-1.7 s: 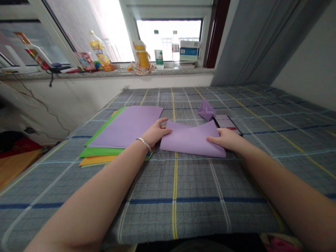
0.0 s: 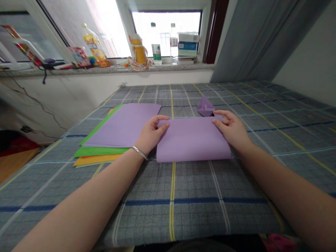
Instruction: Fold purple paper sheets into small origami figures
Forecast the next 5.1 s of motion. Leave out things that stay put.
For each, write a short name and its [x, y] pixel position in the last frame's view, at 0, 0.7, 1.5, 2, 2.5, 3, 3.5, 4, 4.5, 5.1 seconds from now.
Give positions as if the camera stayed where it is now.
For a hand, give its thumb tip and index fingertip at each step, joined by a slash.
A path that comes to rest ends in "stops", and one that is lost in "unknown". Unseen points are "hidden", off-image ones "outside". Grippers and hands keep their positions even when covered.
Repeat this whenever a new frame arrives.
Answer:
right hand: [212, 120]/[211, 114] [213, 120]/[212, 117] [206, 126]/[205, 121] [203, 125]/[204, 123] [203, 125]/[203, 123] [203, 125]/[203, 124] [203, 125]/[203, 122] [197, 130]/[187, 127] [189, 138]/[185, 128] [187, 145]/[185, 127]

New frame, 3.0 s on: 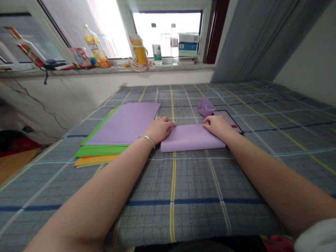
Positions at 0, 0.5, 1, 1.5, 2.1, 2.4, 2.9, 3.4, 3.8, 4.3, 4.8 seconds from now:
left hand: [169, 128]/[175, 126] [177, 132]/[184, 130] [177, 133]/[184, 130] [177, 131]/[183, 130] [186, 134]/[183, 130] [186, 136]/[184, 126] [187, 138]/[187, 127] [192, 156]/[191, 130] [189, 158]/[189, 131] [175, 160]/[179, 133] [166, 161]/[172, 134]
right hand: [204, 125]/[204, 124] [204, 125]/[204, 122] [198, 130]/[188, 128] [189, 138]/[185, 128] [187, 145]/[185, 127] [187, 145]/[186, 126] [187, 145]/[186, 127] [192, 155]/[187, 126] [198, 157]/[190, 128] [210, 156]/[200, 131] [214, 155]/[207, 133]

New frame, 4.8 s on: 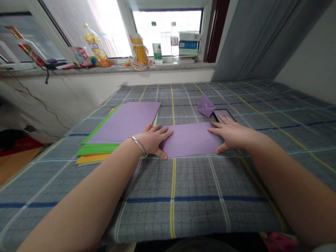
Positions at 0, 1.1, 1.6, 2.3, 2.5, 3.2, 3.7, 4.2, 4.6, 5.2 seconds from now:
purple paper sheet: [191, 139] [192, 139] [189, 129] [189, 127] [188, 127] [186, 124] [190, 126] [190, 125] [190, 126] [189, 128]
left hand: [166, 159]/[172, 132] [189, 158]/[189, 136] [190, 145]/[187, 143] [190, 142]/[189, 140] [189, 141]/[189, 139] [180, 132]/[181, 132] [183, 135]/[184, 135] [191, 140]/[189, 139] [189, 138]/[186, 139] [183, 136]/[181, 137]
right hand: [215, 153]/[207, 131] [211, 156]/[199, 137] [199, 144]/[194, 142] [195, 140]/[196, 141] [196, 139]/[196, 140] [211, 131]/[212, 132] [202, 135]/[200, 130] [192, 140]/[192, 140] [193, 139]/[192, 139] [196, 139]/[191, 137]

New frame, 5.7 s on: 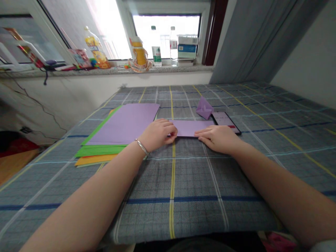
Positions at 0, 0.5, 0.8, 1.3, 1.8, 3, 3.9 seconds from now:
purple paper sheet: [187, 129] [187, 129] [188, 129] [189, 132] [194, 135] [191, 134] [183, 130]
left hand: [174, 135]/[174, 136] [169, 132]/[168, 134] [167, 132]/[168, 134] [172, 129]/[171, 133] [179, 142]/[173, 133] [170, 134]/[166, 129] [169, 129]/[167, 119]
right hand: [200, 138]/[195, 138] [202, 138]/[198, 140] [202, 138]/[199, 141] [202, 143]/[197, 143] [211, 140]/[210, 134] [206, 131]/[207, 133] [205, 129]/[200, 127]

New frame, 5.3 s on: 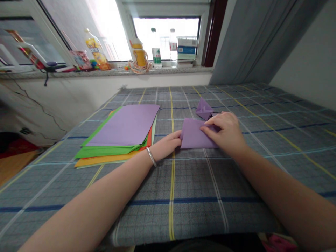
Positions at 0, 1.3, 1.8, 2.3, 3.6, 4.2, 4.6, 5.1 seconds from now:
purple paper sheet: [197, 134] [193, 134] [194, 136] [194, 137] [191, 140] [192, 143] stops
left hand: [185, 140]/[193, 138] [174, 123]/[178, 123] [177, 125]/[178, 124] [178, 127]/[179, 124] [178, 130]/[180, 127] [175, 135]/[179, 134] [176, 136]/[183, 135] [182, 141]/[190, 139]
right hand: [201, 128]/[204, 128] [202, 124]/[205, 123] [203, 123]/[207, 126] [203, 124]/[204, 121] [199, 129]/[199, 128] [199, 133]/[198, 133] [199, 133]/[198, 133] [199, 135]/[195, 134]

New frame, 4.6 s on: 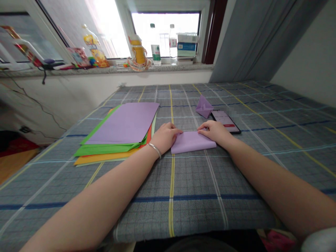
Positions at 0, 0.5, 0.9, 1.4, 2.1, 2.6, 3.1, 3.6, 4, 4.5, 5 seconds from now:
purple paper sheet: [192, 141] [193, 143] [192, 144] [191, 145] [191, 143] [190, 143] [190, 143] [189, 143] [190, 142] [195, 129] [194, 131]
left hand: [175, 134]/[182, 132] [182, 138]/[190, 137] [183, 139]/[190, 138] [186, 139]/[189, 137] [187, 143]/[189, 136] [176, 142]/[171, 139] [178, 152]/[169, 156] [178, 150]/[169, 155] [178, 150]/[169, 155] [180, 128]/[176, 127] [179, 123]/[175, 119]
right hand: [199, 131]/[198, 131] [199, 133]/[195, 132] [195, 139]/[190, 137] [189, 140]/[187, 134] [186, 151]/[185, 129] unknown

